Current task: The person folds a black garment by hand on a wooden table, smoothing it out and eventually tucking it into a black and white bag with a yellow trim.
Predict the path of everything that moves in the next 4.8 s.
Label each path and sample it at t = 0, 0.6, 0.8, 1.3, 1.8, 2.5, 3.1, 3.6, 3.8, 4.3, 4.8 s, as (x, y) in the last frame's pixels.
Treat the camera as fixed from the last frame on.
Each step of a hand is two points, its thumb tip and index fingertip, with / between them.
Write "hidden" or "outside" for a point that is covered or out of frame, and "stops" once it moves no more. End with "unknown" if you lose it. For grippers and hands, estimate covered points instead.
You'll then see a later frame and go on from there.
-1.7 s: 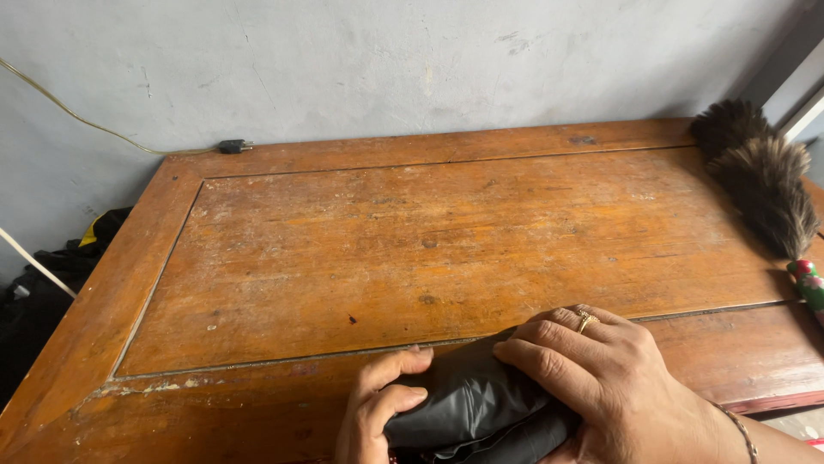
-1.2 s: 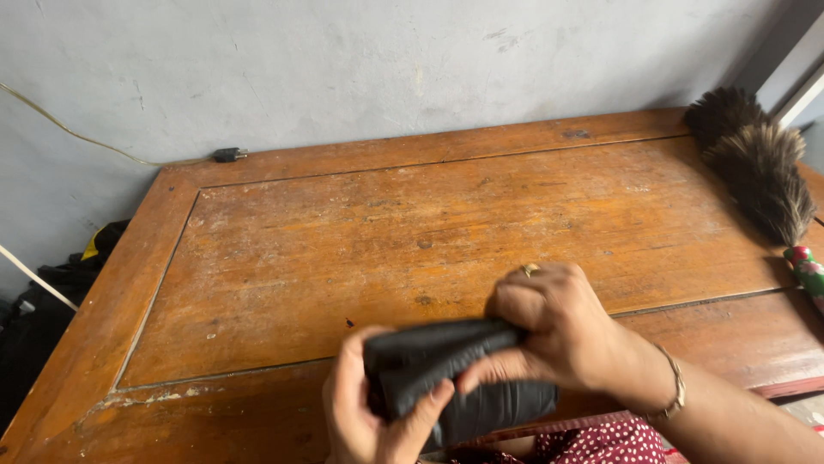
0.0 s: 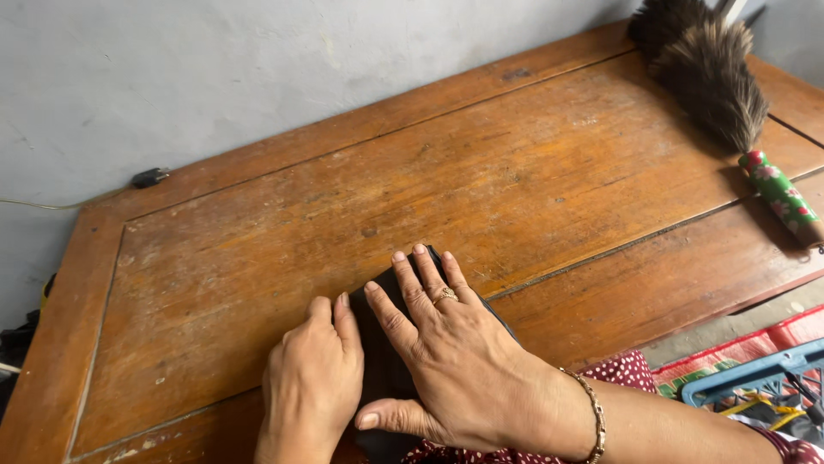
folded black garment: (393, 354) (395, 357) (399, 363) (395, 344) (374, 319) (374, 312) (382, 339) (399, 344) (403, 324) (388, 344) (373, 342)
left hand: (346, 308)/(338, 337) (353, 306)/(339, 334) (366, 300)/(357, 305) (347, 335)/(335, 309) (397, 372)/(404, 286) (417, 367)/(392, 291) (407, 375)/(395, 298) (398, 364)/(392, 306) (374, 350)/(330, 308) (358, 357)/(335, 314) (382, 399)/(314, 335)
right hand: (362, 433)/(370, 294) (380, 414)/(382, 300) (377, 419)/(386, 299) (419, 413)/(398, 285) (374, 335)/(369, 238) (371, 354)/(372, 261) (329, 340)/(322, 252) (330, 300)/(334, 233) (377, 268)/(422, 221) (386, 326)/(401, 264) (429, 393)/(402, 258)

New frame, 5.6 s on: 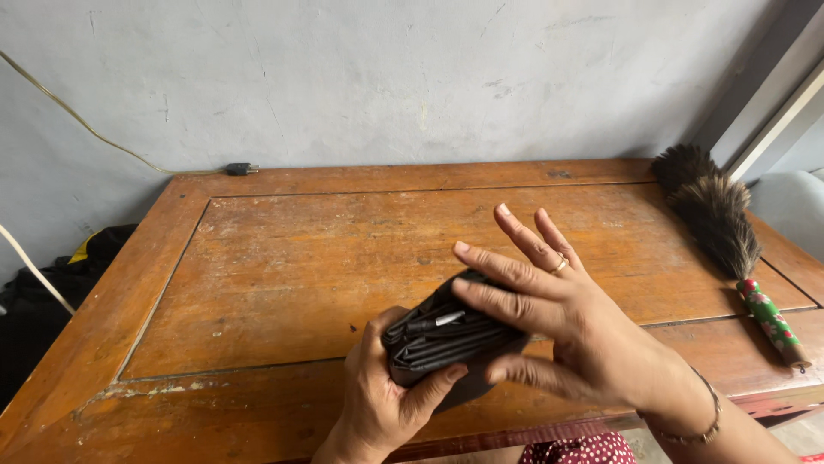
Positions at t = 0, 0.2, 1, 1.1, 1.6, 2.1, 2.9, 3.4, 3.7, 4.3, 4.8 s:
folded black garment: (453, 338) (446, 335) (451, 344) (443, 337) (487, 343) (487, 344) (486, 342) (491, 351) (492, 349) (509, 343) (474, 352)
left hand: (460, 374)/(411, 321) (464, 386)/(413, 325) (509, 306)/(454, 274) (539, 328)/(493, 255) (483, 419)/(445, 295) (491, 406)/(426, 383) (505, 396)/(448, 349) (504, 415)/(411, 314) (496, 397)/(431, 326) (492, 368)/(447, 334) (424, 275)/(417, 280)
right hand: (492, 385)/(456, 295) (447, 405)/(420, 325) (496, 336)/(494, 245) (498, 364)/(502, 237) (522, 362)/(526, 322) (532, 368)/(534, 323) (527, 366)/(525, 325) (531, 364)/(530, 332) (529, 360)/(527, 327) (596, 319)/(555, 305) (478, 257)/(486, 278)

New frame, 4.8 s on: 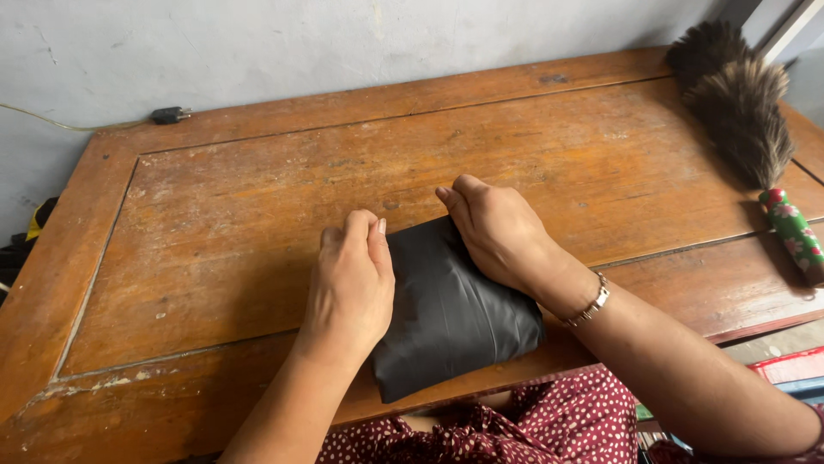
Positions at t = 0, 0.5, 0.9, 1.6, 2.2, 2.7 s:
folded black garment: (448, 309) (429, 316) (432, 308) (429, 309) (437, 305) (431, 300)
left hand: (379, 229)/(376, 233) (384, 235)/(377, 255) (347, 285)/(343, 300) (388, 348)/(356, 335) (465, 339)/(404, 262) (469, 346)/(398, 275)
right hand: (447, 198)/(461, 221) (419, 280)/(418, 226) (424, 299)/(420, 242) (420, 303)/(418, 244) (419, 304)/(418, 242) (423, 311)/(418, 241)

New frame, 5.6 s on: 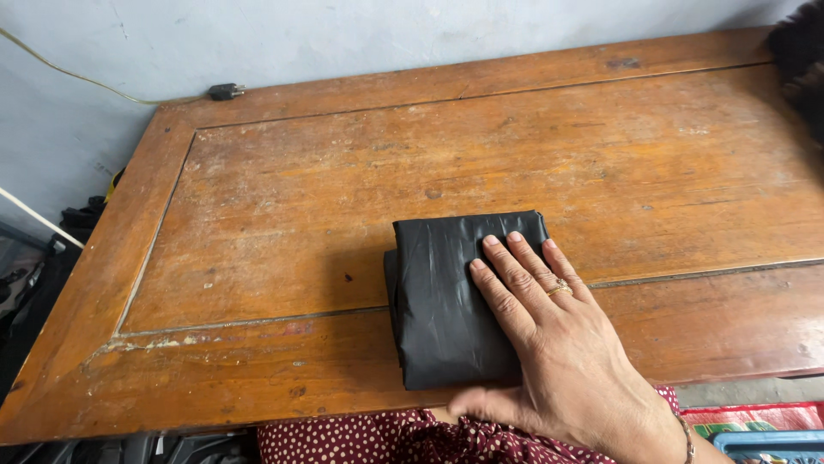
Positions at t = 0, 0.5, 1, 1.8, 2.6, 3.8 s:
folded black garment: (466, 299) (510, 270) (575, 263) (604, 282) (626, 308) (721, 290)
black bag with yellow trim: hidden hidden (149, 180) (330, 275) (330, 275) (322, 284)
right hand: (448, 428)/(476, 270) (537, 369)/(524, 251) (626, 363)/(591, 253) (684, 355)/(611, 270) (681, 304)/(650, 194) outside/(821, 229)

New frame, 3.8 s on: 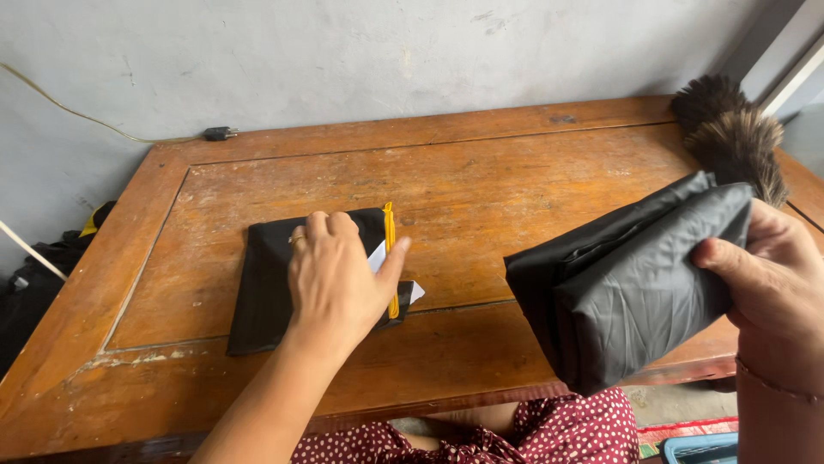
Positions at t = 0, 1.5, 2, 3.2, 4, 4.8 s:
folded black garment: (633, 281) (480, 320) (479, 320) (481, 325) (498, 320) (481, 311)
black bag with yellow trim: (315, 281) (380, 177) (398, 179) (417, 207) (426, 232) (415, 223)
left hand: (406, 248)/(349, 244) (467, 231)/(455, 236) (393, 281)/(379, 296) (416, 283)/(383, 284) (448, 290)/(441, 255) (456, 289)/(422, 264)
right hand: (701, 255)/(695, 231) (459, 275)/(506, 195) (476, 275)/(490, 221) (494, 262)/(507, 222) (517, 249)/(522, 218) (458, 306)/(455, 254)

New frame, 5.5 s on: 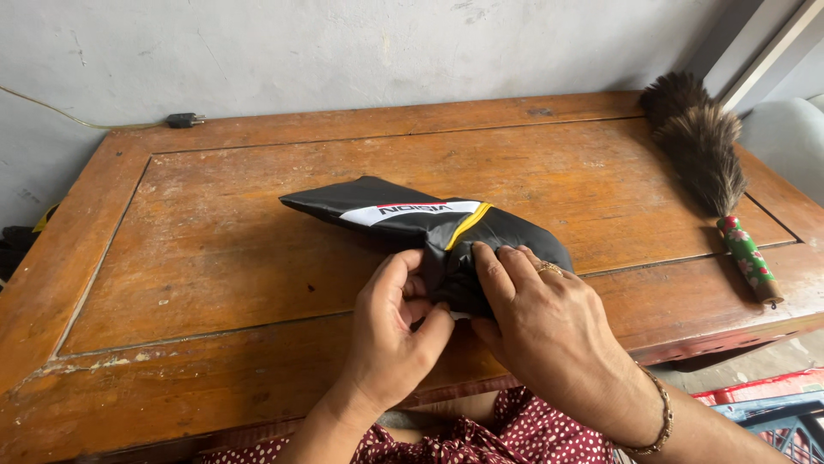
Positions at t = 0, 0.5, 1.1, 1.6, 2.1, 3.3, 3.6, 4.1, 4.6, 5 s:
folded black garment: (502, 258) (508, 257) (510, 264) (498, 257) (488, 253) (468, 260) (469, 260) (464, 263) (456, 261) (440, 261)
black bag with yellow trim: (389, 217) (385, 225) (382, 237) (369, 236) (370, 257) (345, 251) (343, 260) (343, 264) (326, 267) (311, 280)
left hand: (443, 313)/(444, 271) (460, 322)/(452, 283) (447, 327)/(456, 295) (429, 311)/(425, 290) (438, 298)/(423, 282) (389, 288)/(380, 277) (387, 289)/(382, 279) (389, 303)/(389, 295) (388, 321)/(395, 321) (386, 338)/(383, 326)
right hand: (483, 327)/(480, 256) (463, 330)/(482, 261) (489, 339)/(470, 279) (473, 317)/(460, 272) (475, 297)/(459, 255) (432, 311)/(408, 272) (433, 314)/(411, 282) (418, 325)/(418, 312) (404, 322)/(399, 302) (383, 320)/(403, 331)

